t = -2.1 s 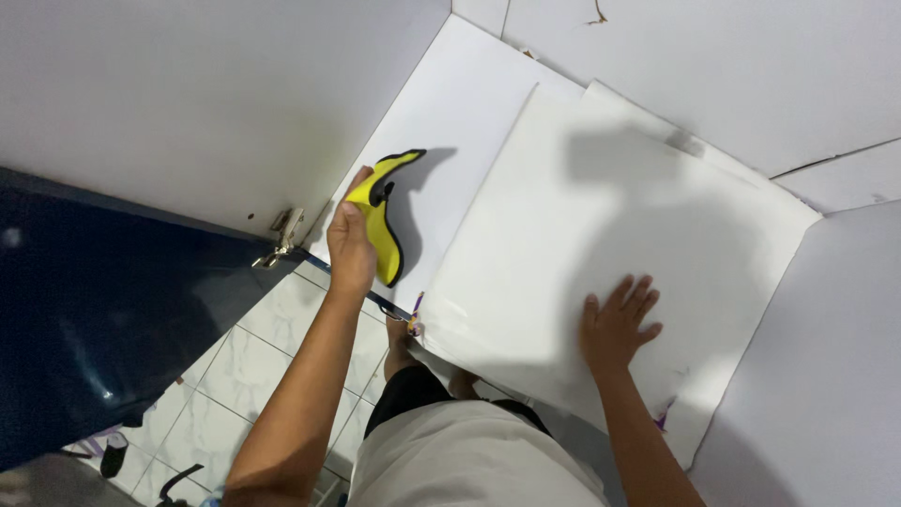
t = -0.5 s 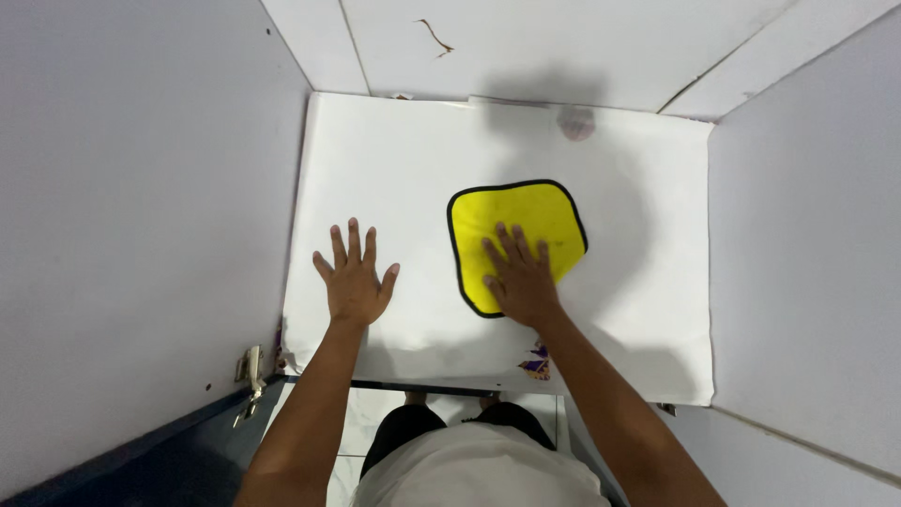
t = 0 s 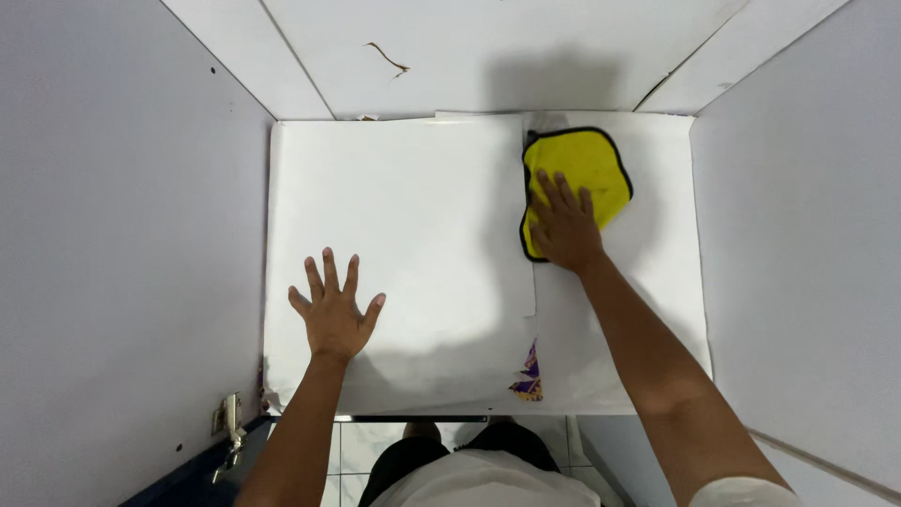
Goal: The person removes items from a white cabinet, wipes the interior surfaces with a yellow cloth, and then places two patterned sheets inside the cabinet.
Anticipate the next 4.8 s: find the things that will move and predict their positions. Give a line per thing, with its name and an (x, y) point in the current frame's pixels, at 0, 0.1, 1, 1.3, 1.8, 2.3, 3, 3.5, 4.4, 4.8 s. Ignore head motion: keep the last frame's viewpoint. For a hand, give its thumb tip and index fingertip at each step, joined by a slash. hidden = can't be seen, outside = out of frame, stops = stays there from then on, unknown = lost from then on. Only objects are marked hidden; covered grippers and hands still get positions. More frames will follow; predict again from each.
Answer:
yellow and grey cloth with black trim: (574, 189) (589, 170) (681, 356) (689, 364) (726, 308) (610, 267) (654, 209) (653, 375) (642, 305) (527, 258)
white liner sheet with round pink mark: (619, 265) (619, 265) (628, 261) (605, 256) (558, 256) stops
left hand: (383, 296)/(353, 256) (384, 295)/(354, 257) (624, 303)/(631, 254) (606, 307)/(614, 257) (539, 289)/(525, 245) (513, 272)/(508, 233) (516, 261)/(507, 225) (524, 273)/(514, 226) (432, 272)/(416, 231) (379, 279)/(357, 241)
right hand: (533, 223)/(533, 189) (551, 197)/(559, 162) (682, 381)/(693, 352) (730, 392)/(725, 361) (777, 321)/(766, 281) (579, 277)/(591, 244) (639, 208)/(666, 183) (619, 374)/(651, 345) (634, 313)/(640, 291) (531, 293)/(535, 256)

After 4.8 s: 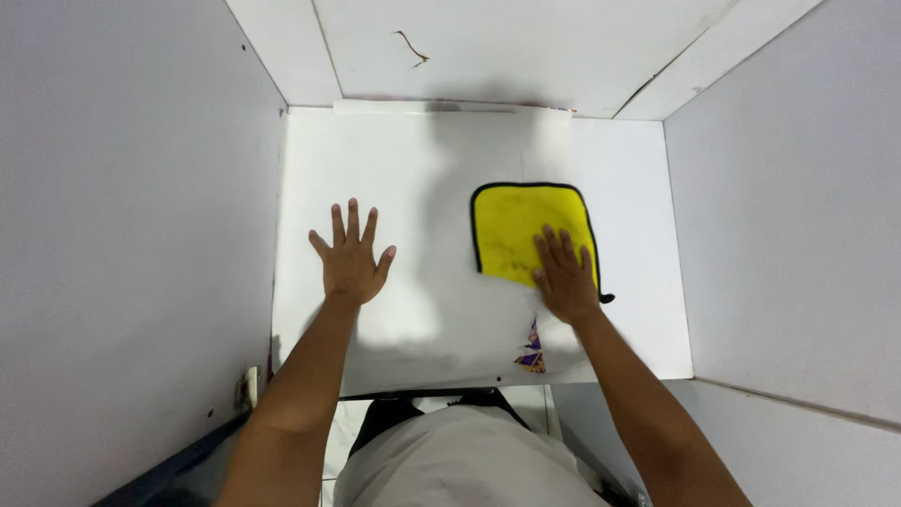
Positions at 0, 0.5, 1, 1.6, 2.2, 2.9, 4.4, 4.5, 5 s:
yellow and grey cloth with black trim: (535, 237) (612, 220) (631, 199) (619, 241) (605, 248) (655, 173) (571, 190) (536, 194) (376, 226)
left hand: (393, 248)/(372, 211) (396, 242)/(374, 205) (398, 238)/(376, 202) (398, 236)/(376, 199) (398, 235)/(376, 198) (399, 236)/(377, 199) (396, 224)/(382, 198) (394, 233)/(374, 206) (363, 247)/(333, 216)
right hand: (539, 270)/(542, 236) (588, 232)/(606, 196) (595, 224)/(609, 200) (612, 220)/(602, 221) (588, 249)/(588, 239) (638, 158)/(661, 128) (546, 176)/(545, 143) (492, 194)/(482, 162) (376, 179)/(372, 147)

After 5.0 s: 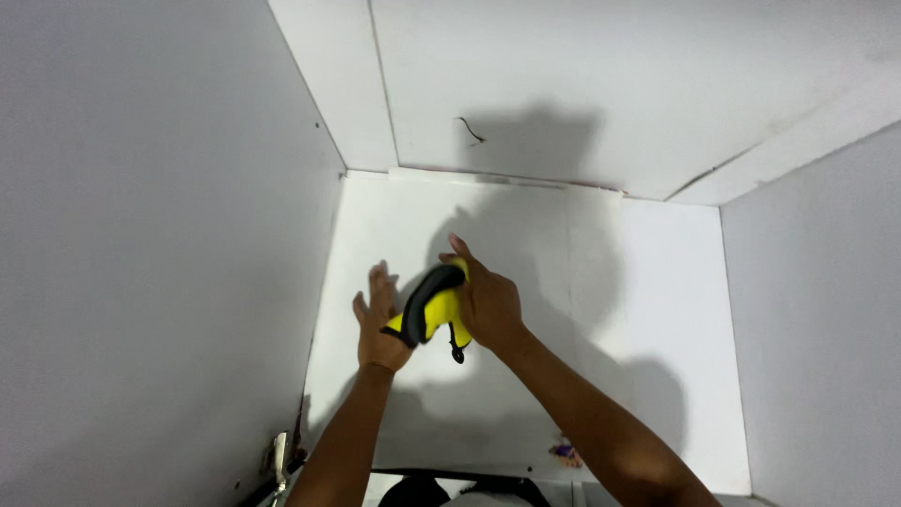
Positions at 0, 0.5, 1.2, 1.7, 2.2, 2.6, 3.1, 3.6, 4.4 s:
yellow and grey cloth with black trim: (435, 303) (478, 318) (478, 318) (478, 318) (478, 318) (474, 305) (540, 314) (634, 326) (533, 347)
white liner sheet with round pink mark: (598, 317) (633, 357) (680, 375) (677, 369) (666, 342) stops
left hand: (418, 319)/(394, 282) (435, 331)/(426, 285) (440, 335)/(437, 286) (432, 329)/(424, 287) (430, 319)/(419, 287) (422, 321)/(410, 298) stops
right hand: (452, 272)/(451, 237) (603, 339)/(622, 309) (691, 367)/(708, 337) (677, 377)/(706, 348) (677, 375)/(700, 349) (500, 363)/(514, 324) (598, 318)/(590, 319) (705, 311)/(692, 303) (543, 348)/(539, 315)

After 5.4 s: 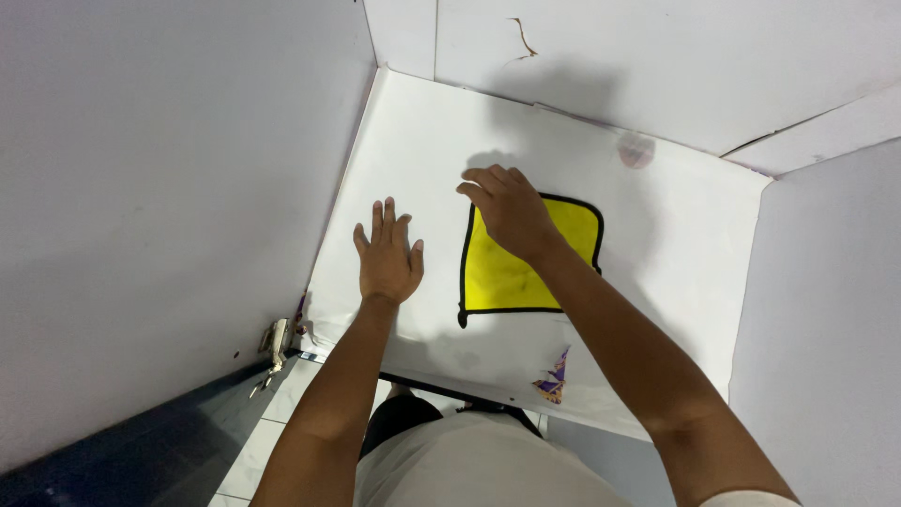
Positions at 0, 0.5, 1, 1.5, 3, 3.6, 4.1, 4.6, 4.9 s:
yellow and grey cloth with black trim: (529, 255) (510, 268) (453, 208) (418, 139) (683, 313) (635, 359) (633, 395) (618, 325) (571, 276)
left hand: (418, 243)/(407, 219) (421, 243)/(407, 217) (417, 242)/(385, 212) (430, 243)/(394, 214) (458, 274)/(428, 221) (453, 266)/(441, 219) (443, 265)/(446, 244) (413, 281)/(391, 251) (396, 287)/(380, 260)
right hand: (482, 204)/(470, 194) (483, 279)/(498, 232) (428, 223)/(421, 178) (378, 136)/(383, 96) (659, 299)/(681, 294) (616, 351)/(633, 342) (611, 390)/(630, 371) (627, 350)/(617, 328) (613, 301)/(606, 286)

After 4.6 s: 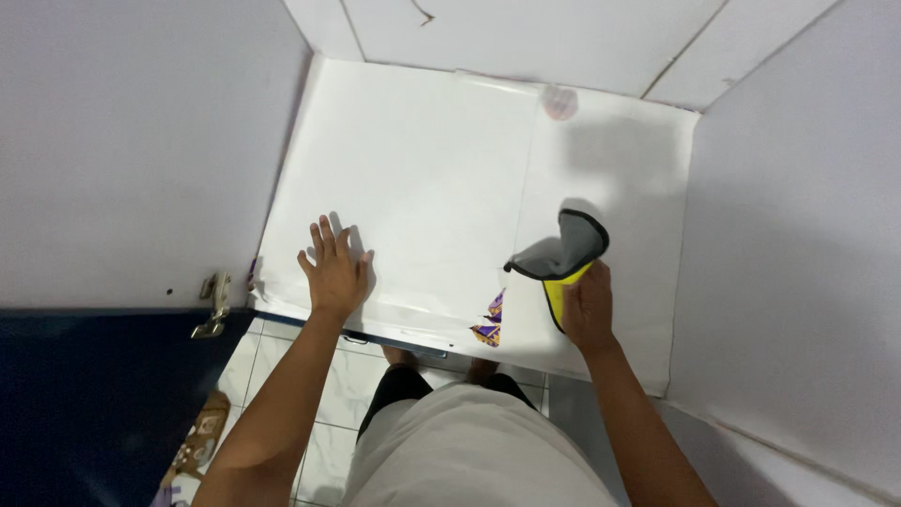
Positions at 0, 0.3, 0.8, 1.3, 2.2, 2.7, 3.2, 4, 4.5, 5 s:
yellow and grey cloth with black trim: (567, 262) (511, 223) (513, 254) (423, 263) (342, 188) (349, 107) (400, 216) (605, 171) (572, 303) (606, 322)
left hand: (366, 256)/(341, 231) (351, 265)/(332, 241) (505, 324)/(490, 253) (343, 282)/(331, 251) (332, 277)/(301, 258) (337, 273)/(300, 257) (337, 274)/(295, 252) (346, 277)/(308, 239) (351, 283)/(309, 236) (356, 296)/(314, 237)
right hand: (568, 277)/(558, 259) (547, 232)/(540, 220) (505, 237)/(491, 228) (418, 277)/(409, 237) (341, 213)/(312, 180) (335, 134)/(321, 99) (403, 240)/(378, 212) (581, 179)/(602, 146) (550, 316)/(558, 277) (585, 334)/(602, 299)

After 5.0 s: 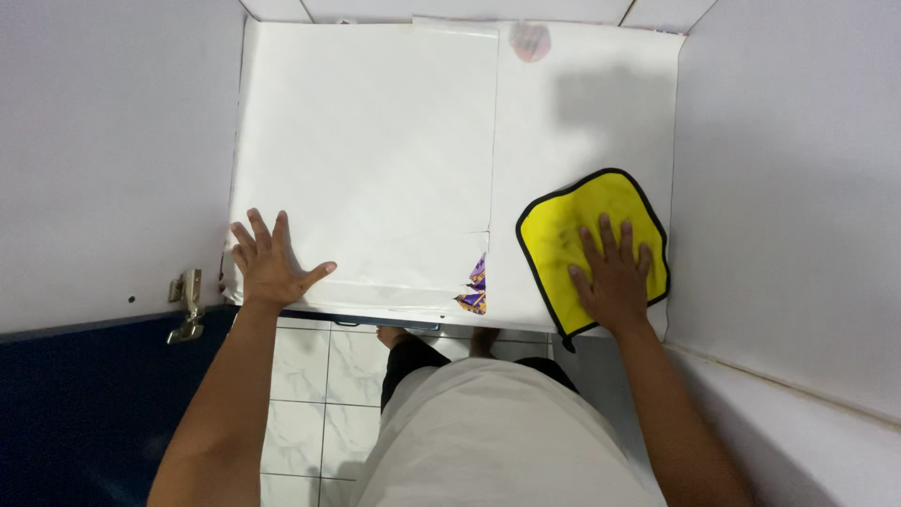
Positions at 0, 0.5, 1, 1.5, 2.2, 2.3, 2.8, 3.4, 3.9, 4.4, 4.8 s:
yellow and grey cloth with black trim: (593, 253) (575, 243) (591, 254) (609, 245) (585, 226) (581, 221) (462, 213) (363, 246) (342, 246) (255, 162) (76, 235)
left hand: (335, 268)/(277, 213) (449, 267)/(424, 210) (452, 271)/(427, 214) (450, 271)/(425, 213) (446, 270)/(420, 213) (445, 270)/(419, 214) (393, 248)/(374, 221) (328, 321)/(311, 295) (315, 324)/(298, 293) (305, 322)/(279, 297) (268, 343)/(258, 320)
right hand: (573, 269)/(586, 230) (516, 249)/(530, 209) (537, 258)/(548, 218) (563, 243)/(575, 205) (532, 241)/(560, 194) (525, 243)/(536, 204) (439, 223)/(430, 183) (352, 280)/(337, 245) (327, 285)/(311, 245) (318, 153)/(280, 140) (119, 292)/(69, 240)

